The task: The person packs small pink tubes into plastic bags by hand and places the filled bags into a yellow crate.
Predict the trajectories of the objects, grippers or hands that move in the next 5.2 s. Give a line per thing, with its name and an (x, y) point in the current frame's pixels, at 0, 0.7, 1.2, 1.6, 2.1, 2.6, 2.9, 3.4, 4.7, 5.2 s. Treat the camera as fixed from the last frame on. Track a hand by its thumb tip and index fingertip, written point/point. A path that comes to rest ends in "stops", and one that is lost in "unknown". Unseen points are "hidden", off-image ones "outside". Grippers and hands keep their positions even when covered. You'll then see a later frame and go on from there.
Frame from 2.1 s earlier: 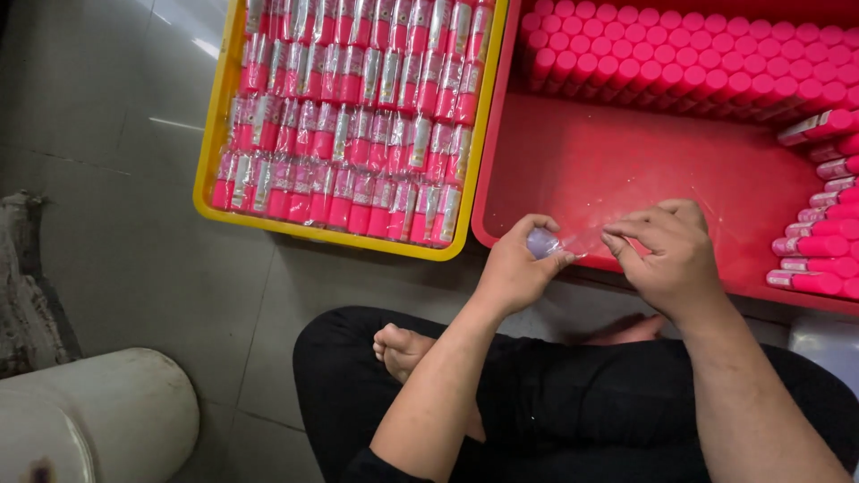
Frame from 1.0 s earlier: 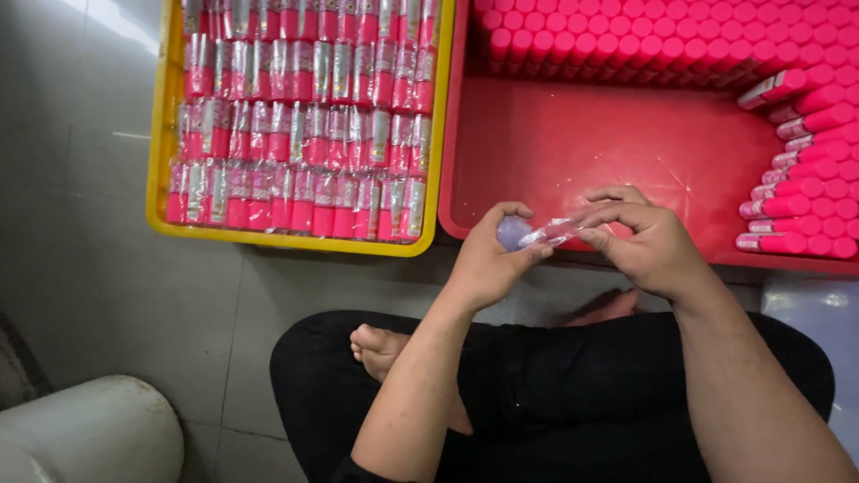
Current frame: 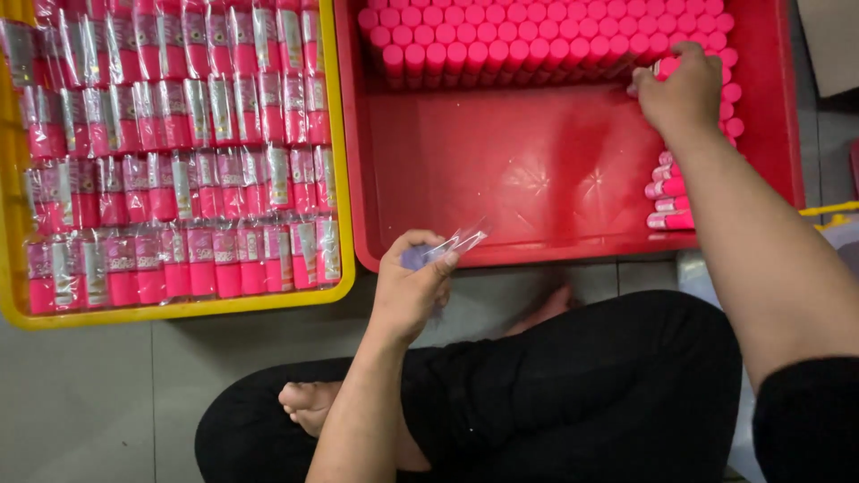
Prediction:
clear plastic bag: (460, 243) (455, 231) (451, 235) (449, 236) (445, 246) (469, 244) (462, 249) (445, 245) (389, 110) hidden
pink tube: (659, 71) (627, 113) (553, 194) (553, 200) (552, 194) (530, 213) (518, 221) (467, 275) (376, 129) hidden
left hand: (453, 258)/(440, 243) (442, 251)/(430, 236) (439, 253)/(422, 245) (439, 253)/(421, 243) (442, 255)/(424, 245) (460, 267)/(440, 250) (452, 260)/(435, 244) (451, 262)/(434, 228) (433, 245)/(413, 218) (435, 254)/(415, 233)
right hand: (643, 74)/(672, 50) (647, 114)/(657, 85) (568, 180)/(575, 155) (546, 189)/(573, 164) (572, 180)/(572, 159) (548, 197)/(543, 177) (528, 217)/(536, 181) (448, 318)/(476, 264) (397, 108)/(388, 66) unknown

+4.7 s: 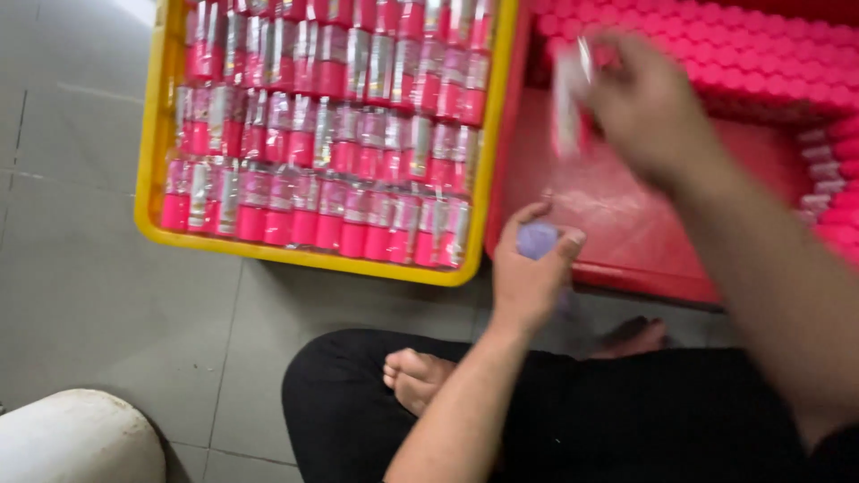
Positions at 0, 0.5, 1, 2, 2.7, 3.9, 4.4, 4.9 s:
bundle of clear plastic bags: (537, 241) (537, 249) (524, 240) (549, 267) (531, 262) (534, 267) (549, 265) (547, 265)
clear plastic bag: hidden hidden hidden (584, 247) (585, 245) (592, 254) (611, 255) (615, 251)
left hand: (571, 241)/(548, 207) (557, 249)/(535, 222) (540, 250)/(520, 211) (542, 259)/(554, 214) (569, 247)/(569, 251) (584, 267)/(564, 258) (610, 288)/(575, 248) (587, 274)/(575, 255)

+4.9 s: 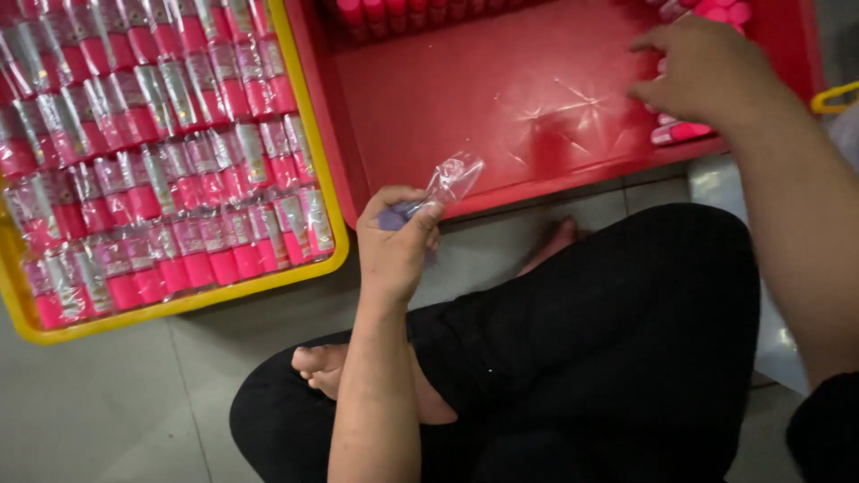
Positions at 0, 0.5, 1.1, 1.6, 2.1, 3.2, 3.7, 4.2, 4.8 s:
bundle of clear plastic bags: (396, 217) (393, 218) (404, 220) (406, 221) (408, 217) (188, 263) (181, 260) (197, 260) (439, 240)
clear plastic bag: (451, 180) (445, 181) (458, 193) (439, 199) (416, 188) hidden hidden hidden hidden
pink tube: hidden (671, 76) (552, 145) (511, 178) (448, 208) hidden hidden hidden hidden
left hand: (435, 211)/(418, 198) (430, 209)/(412, 198) (441, 217)/(424, 205) (434, 212)/(422, 196) (447, 211)/(427, 181) (166, 243)/(162, 219) (160, 251)/(155, 218) (176, 255)/(160, 217) (422, 229)/(422, 178)
right hand: (644, 93)/(646, 46) (673, 84)/(682, 82) (577, 148)/(563, 123) (521, 201)/(519, 159) (466, 257)/(457, 194) unknown

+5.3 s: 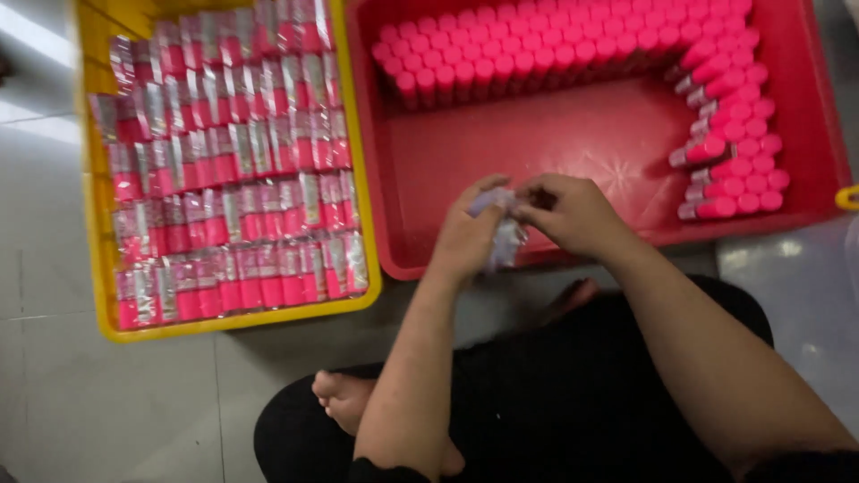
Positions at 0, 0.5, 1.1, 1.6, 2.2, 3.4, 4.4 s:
bundle of clear plastic bags: (499, 223) (475, 204) (470, 199) (473, 197) (483, 201) (447, 197) (450, 210)
clear plastic bag: (511, 205) (512, 194) (514, 191) (517, 190) (534, 189) (493, 177) (456, 178)
pink tube: (698, 152) (698, 152) (698, 152) (698, 152) (698, 152) (636, 118) (508, 186)
left hand: (509, 205)/(513, 179) (522, 216)/(494, 180) (506, 210)/(484, 179) (507, 209)/(487, 177) (522, 213)/(499, 182) (474, 192)/(460, 179) (434, 200)/(447, 163)
right hand: (517, 216)/(520, 198) (527, 183)/(533, 178) (526, 187)/(539, 183) (536, 195)/(537, 188) (555, 202)/(564, 198) (668, 123)/(666, 92) (516, 214)/(524, 176)

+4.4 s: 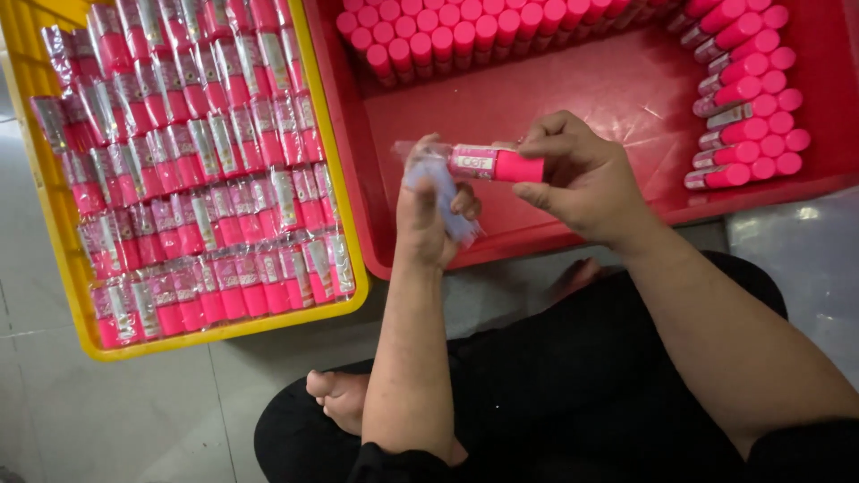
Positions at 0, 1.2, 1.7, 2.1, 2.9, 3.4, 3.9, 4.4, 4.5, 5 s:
bundle of clear plastic bags: (438, 192) (453, 199) (417, 206) (165, 200) (159, 203) (286, 208) (518, 204) (488, 198) (488, 188) (484, 182)
clear plastic bag: (440, 157) (469, 160) (431, 168) (162, 91) hidden hidden hidden hidden hidden hidden
pink tube: (497, 164) (482, 175) (442, 178) (165, 103) hidden hidden hidden hidden hidden hidden
clear plastic bag: hidden hidden hidden hidden hidden hidden (544, 182) (541, 162) (540, 163) (544, 175)
left hand: (418, 184)/(431, 139) (487, 196)/(483, 174) (450, 230)/(448, 198) (174, 175)/(161, 160) (150, 182)/(121, 171) (278, 209)/(253, 145) (531, 202)/(531, 157) (504, 179)/(499, 162) (544, 198)/(499, 161) (516, 190)/(497, 159)
right hand: (508, 193)/(514, 150) (476, 215)/(486, 174) (451, 243)/(413, 141) (142, 63)/(169, 76) (132, 106)/(143, 103) (360, 154)/(329, 122) (556, 192)/(553, 173) (550, 163)/(550, 167) (551, 160)/(551, 166) (546, 165)/(552, 165)

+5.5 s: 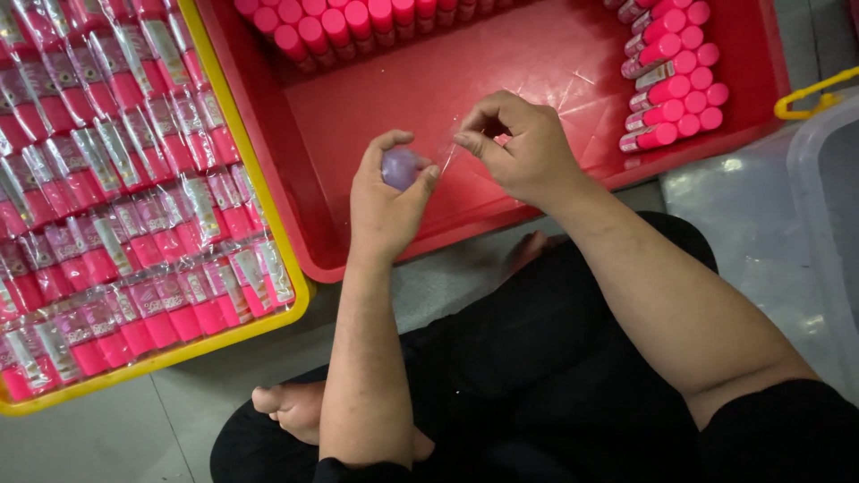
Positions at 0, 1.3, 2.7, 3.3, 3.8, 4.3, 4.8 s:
bundle of clear plastic bags: (399, 168) (406, 173) (411, 172) (410, 172) (410, 172) (418, 179) (423, 178)
pink tube: (651, 55) (651, 55) (540, 86) (514, 98) (498, 121) (482, 123) (514, 103)
left hand: (433, 178)/(409, 138) (441, 186)/(419, 145) (449, 182)/(423, 145) (448, 179)/(420, 144) (455, 183)/(424, 148) (462, 178)/(434, 148) (461, 178)/(433, 152)
right hand: (462, 142)/(468, 131) (478, 164)/(470, 151) (574, 79)/(566, 42) (541, 89)/(536, 62) (521, 112)/(521, 78) (475, 163)/(498, 72) (489, 149)/(537, 56)

